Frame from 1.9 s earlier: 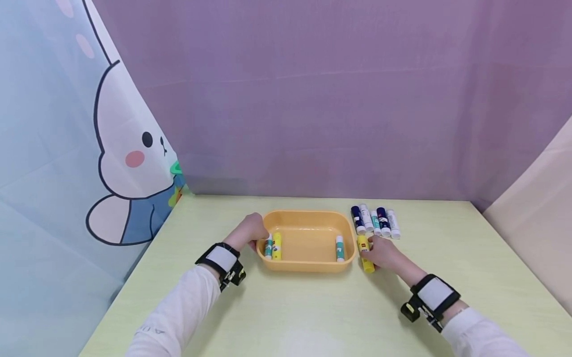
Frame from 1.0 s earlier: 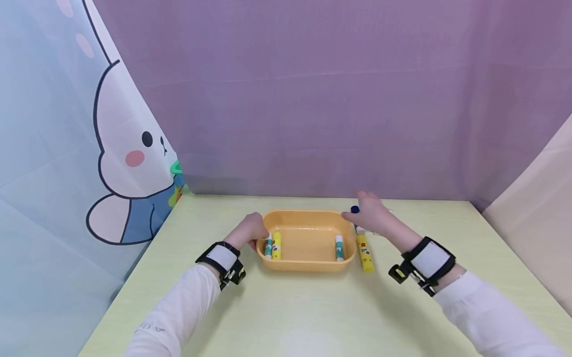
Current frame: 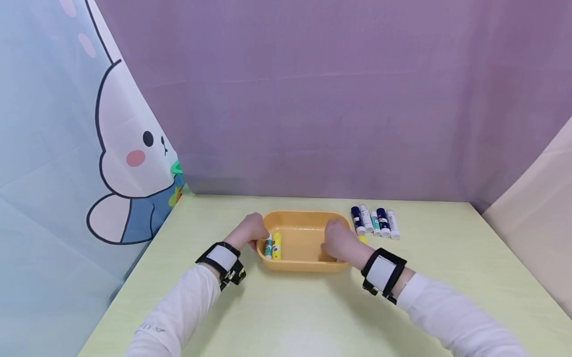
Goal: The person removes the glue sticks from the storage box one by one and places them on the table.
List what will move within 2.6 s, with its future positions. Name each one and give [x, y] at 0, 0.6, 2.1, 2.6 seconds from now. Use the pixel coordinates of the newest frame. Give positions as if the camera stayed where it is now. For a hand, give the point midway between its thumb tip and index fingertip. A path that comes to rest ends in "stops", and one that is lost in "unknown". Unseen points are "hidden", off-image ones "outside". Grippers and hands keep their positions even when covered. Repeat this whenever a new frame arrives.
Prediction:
teal and white glue stick: hidden hidden [343, 230] [370, 228]
right hand: [326, 237] [328, 246] [339, 224] [366, 221]

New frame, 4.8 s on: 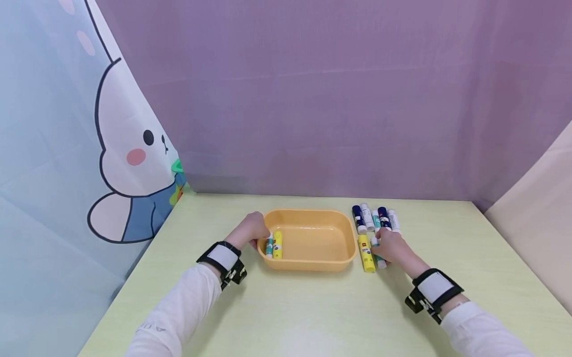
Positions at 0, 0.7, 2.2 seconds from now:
right hand: [374, 246] [374, 246] [332, 197]

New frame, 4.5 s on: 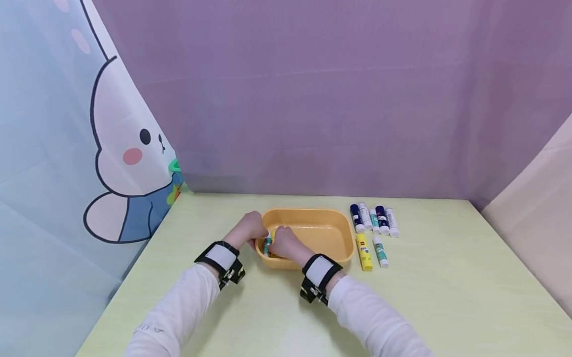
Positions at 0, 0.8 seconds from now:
right hand: [271, 246] [276, 236]

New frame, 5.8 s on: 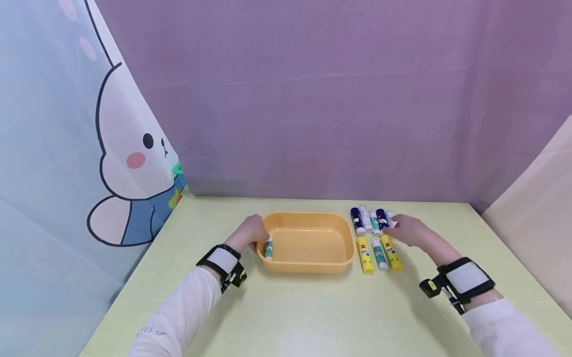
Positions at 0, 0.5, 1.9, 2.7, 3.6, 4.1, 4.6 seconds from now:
teal and white glue stick: [268, 250] [268, 250] [268, 250] [269, 250] hidden hidden [278, 239]
right hand: [387, 227] [364, 197] [278, 222] [270, 240] [266, 249] [266, 250] [274, 242]

